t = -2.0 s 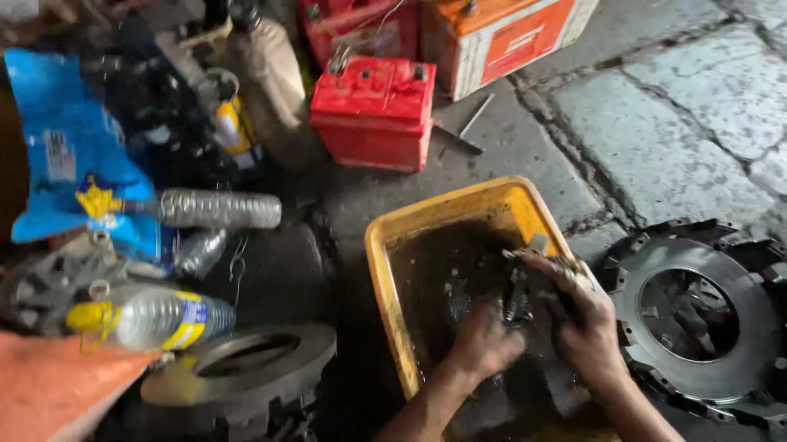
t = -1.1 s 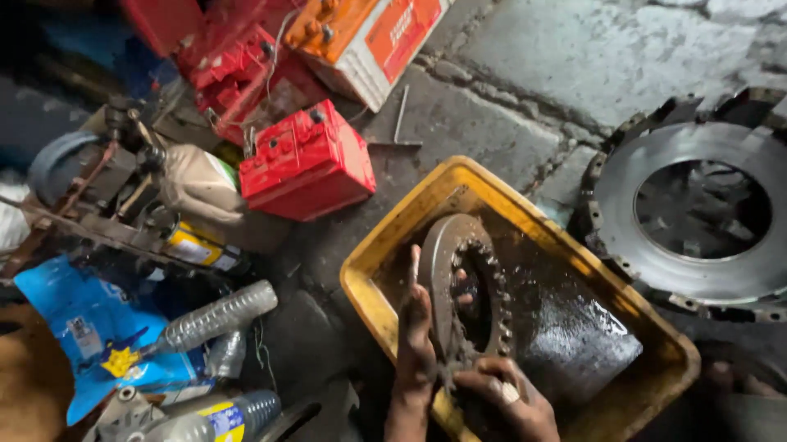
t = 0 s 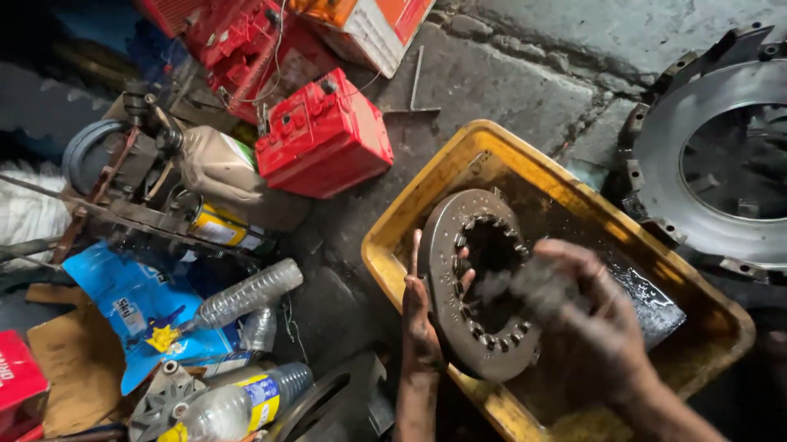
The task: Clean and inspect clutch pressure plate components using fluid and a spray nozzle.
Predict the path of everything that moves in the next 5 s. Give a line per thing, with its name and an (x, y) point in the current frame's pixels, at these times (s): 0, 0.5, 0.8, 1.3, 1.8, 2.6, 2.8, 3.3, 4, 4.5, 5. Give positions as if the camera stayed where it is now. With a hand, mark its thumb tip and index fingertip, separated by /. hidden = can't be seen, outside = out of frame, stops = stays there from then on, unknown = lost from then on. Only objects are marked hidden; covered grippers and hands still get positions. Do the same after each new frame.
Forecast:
toothed metal pressure plate ring: (481, 285) (486, 280) (476, 293) (488, 296) (484, 288) (492, 290) (486, 281) (489, 278) (494, 297) (454, 252) (438, 273)
dark greasy scrubbing wad: (539, 287) (484, 233) (489, 206) (528, 180) (532, 263) (505, 330) (497, 326) (535, 311) (526, 295) (532, 295) (552, 285)
left hand: (403, 279)/(417, 233) (450, 288)/(425, 235) (432, 286)/(411, 240) (444, 290)/(427, 239) (434, 288)/(411, 241) (456, 282)/(430, 236) (453, 278)/(428, 234) (451, 267)/(427, 227) (495, 276)/(494, 279) (451, 259)/(454, 247) (419, 259)/(431, 264)
right hand: (554, 307)/(545, 251) (488, 228)/(470, 207) (493, 218)/(490, 198) (537, 178)/(526, 159) (537, 270)/(534, 255) (521, 323)/(514, 300) (506, 320)/(504, 317) (543, 330)/(540, 315) (524, 323)/(504, 298) (535, 307)/(522, 287) (486, 334)/(467, 311)

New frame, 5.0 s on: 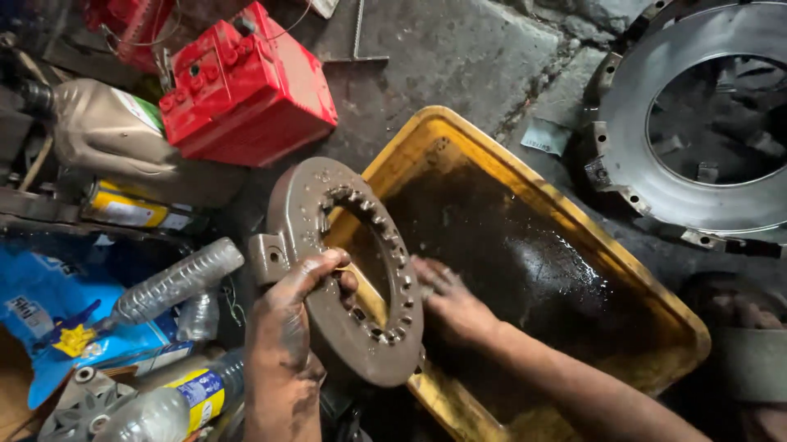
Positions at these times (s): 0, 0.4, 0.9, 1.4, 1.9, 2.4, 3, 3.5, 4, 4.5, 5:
toothed metal pressure plate ring: (347, 270) (375, 288) (380, 301) (424, 282) (432, 296) (423, 298) (419, 308) (418, 309) (418, 306) (427, 301) (425, 298)
dark greasy scrubbing wad: (499, 252) (516, 242) (582, 294) (537, 373) (548, 329) (400, 232) (380, 283) (376, 304) (472, 257) (461, 355) (497, 368)
left hand: (319, 256)/(340, 258) (383, 281)/(387, 270) (383, 308)/(394, 290) (438, 311)/(437, 271) (416, 288)/(431, 279) (343, 275)/(386, 253) (319, 272)/(370, 229) (318, 269)/(364, 227) (337, 268)/(354, 224) (340, 287)/(342, 248) (345, 289)/(359, 261)
right hand: (428, 308)/(407, 286) (534, 272)/(516, 251) (601, 318)/(584, 286) (546, 394)/(534, 363) (554, 357)/(538, 337) (416, 236)/(405, 219) (395, 304)/(373, 257) (409, 337)/(372, 286) (451, 286)/(462, 237) (466, 377)/(473, 341) (493, 363)/(511, 339)

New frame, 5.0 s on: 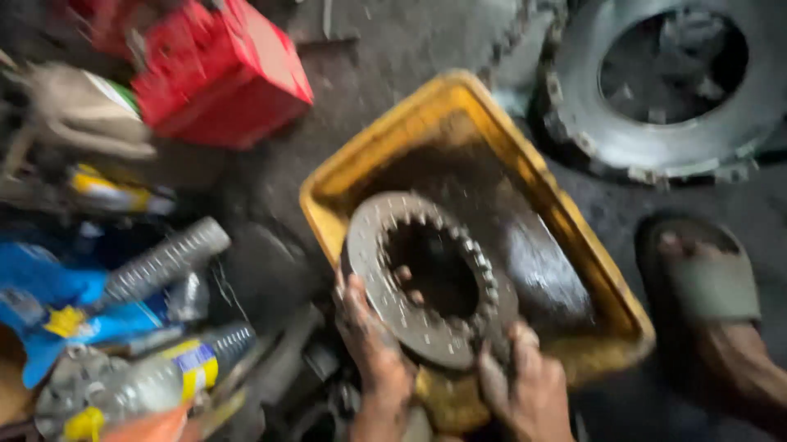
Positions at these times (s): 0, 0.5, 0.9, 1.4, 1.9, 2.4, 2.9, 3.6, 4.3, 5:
dark greasy scrubbing wad: (497, 341) (516, 310) (514, 313) (516, 291) (509, 270) (535, 273) (523, 270) (493, 238) (490, 222) (485, 217)
left hand: (354, 276)/(362, 249) (363, 270)/(368, 247) (357, 258)/(377, 247) (374, 275)/(384, 261) (362, 262)/(384, 249) (370, 264)/(378, 241) (374, 261)/(390, 246) (364, 257)/(384, 244) (363, 263)/(368, 233) (367, 267)/(365, 231)
right hand: (494, 337)/(508, 313) (508, 318)/(519, 297) (511, 332)/(525, 302) (518, 286)/(528, 271) (514, 279)/(522, 263) (536, 277)/(530, 264) (510, 277)/(511, 262) (496, 252)/(488, 236) (494, 237)/(489, 222) (484, 222)/(483, 207)

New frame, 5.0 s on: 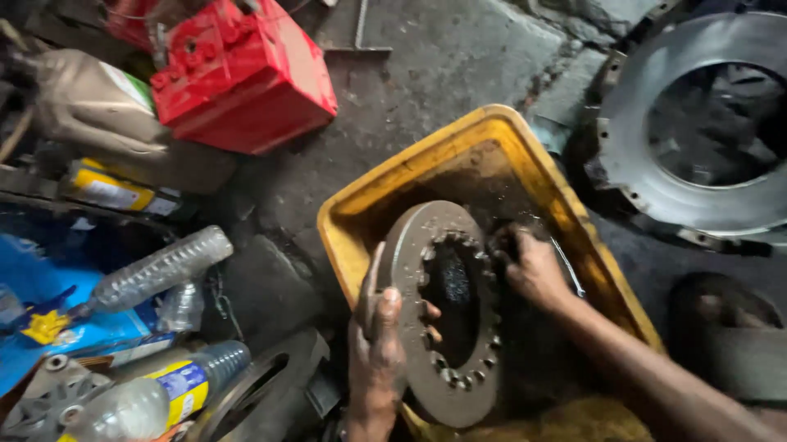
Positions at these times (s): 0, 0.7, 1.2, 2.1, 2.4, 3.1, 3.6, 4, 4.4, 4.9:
toothed metal pressure plate ring: (445, 312) (449, 312) (455, 311) (444, 298) (447, 318) (469, 290) (502, 312) (497, 329) (500, 332) (489, 332)
dark greasy scrubbing wad: (504, 242) (491, 220) (480, 213) (401, 306) (455, 244) (449, 295) (547, 229) (556, 268) (552, 257) hidden
left hand: (390, 289)/(386, 247) (402, 285)/(394, 243) (403, 288)/(395, 243) (411, 327)/(413, 301) (440, 343)/(424, 324) (447, 341)/(448, 338) (499, 337)/(477, 261) (489, 339)/(466, 267) (497, 343)/(467, 271) (495, 333)/(470, 267)
right hand: (502, 247)/(503, 231) (492, 231)/(478, 215) (479, 225)/(467, 203) (407, 318)/(401, 274) (482, 283)/(443, 250) (470, 343)/(448, 307) (551, 269)/(545, 252) (572, 309)/(554, 283) (554, 283)/(545, 252) (568, 388)/(561, 353)

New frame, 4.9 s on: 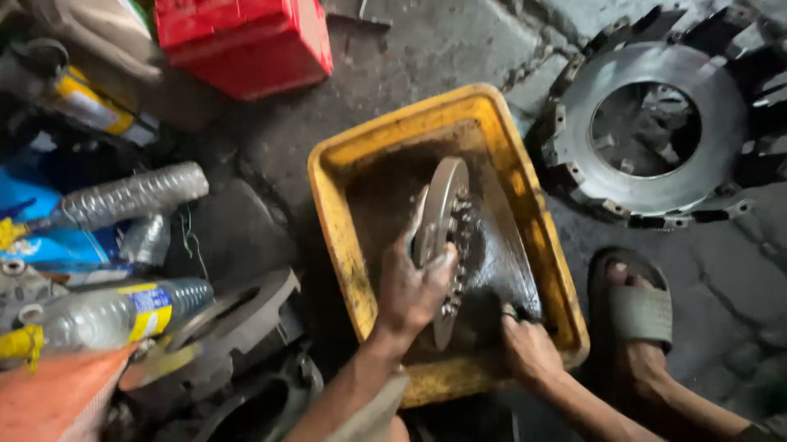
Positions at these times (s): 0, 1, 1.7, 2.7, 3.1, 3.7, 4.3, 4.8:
toothed metal pressure plate ring: (443, 249) (464, 245) (446, 242) (490, 228) (355, 212) (347, 199) (348, 202) (355, 217)
left hand: (448, 249)/(428, 189) (476, 211)/(435, 164) (405, 231)/(445, 190) (454, 258)/(484, 206) (366, 213)/(349, 145) (349, 185)/(325, 136) (347, 181)/(318, 130) (363, 188)/(315, 148)
right hand: (515, 339)/(511, 308) (405, 370)/(393, 356) (395, 352)/(379, 340) (401, 355)/(384, 341) (414, 343)/(391, 329) (435, 249)/(420, 211) (444, 270)/(423, 254) (437, 248)/(428, 227)

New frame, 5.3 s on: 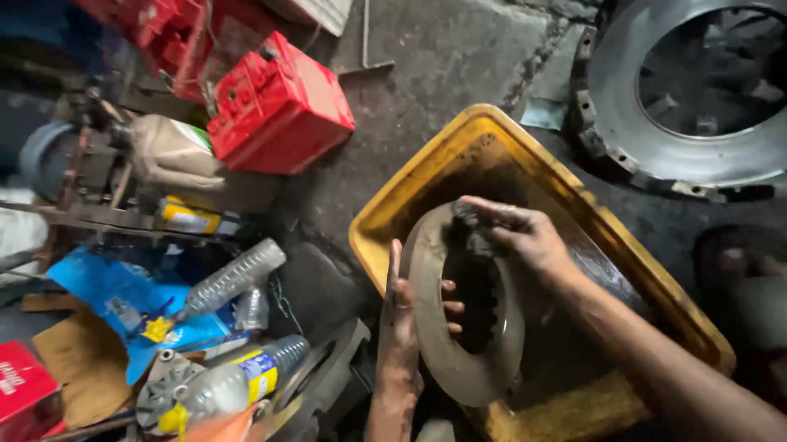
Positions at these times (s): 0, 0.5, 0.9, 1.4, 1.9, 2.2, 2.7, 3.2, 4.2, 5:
toothed metal pressure plate ring: (464, 303) (460, 298) (461, 299) (459, 300) (465, 325) (468, 314) (456, 319) (450, 316) (457, 316) (461, 309)
dark greasy scrubbing wad: (471, 225) (434, 313) (451, 361) (445, 364) (422, 292) (433, 269) (429, 294) (435, 300) (410, 314) (413, 318)
left hand: (394, 279)/(393, 244) (356, 290)/(392, 247) (360, 286)/(390, 247) (358, 285)/(389, 248) (390, 296)/(444, 278) (424, 323)/(410, 284) (400, 293)/(444, 295) (390, 307)/(408, 268) (367, 314)/(393, 275) (361, 301)/(380, 268)
right hand: (489, 243)/(468, 208) (442, 335)/(419, 306) (450, 378)/(430, 335) (455, 385)/(433, 362) (428, 300)/(415, 269) (457, 288)/(432, 262) (440, 325)/(410, 295) (444, 324)/(417, 295) (437, 329)/(405, 288) (437, 358)/(425, 321)

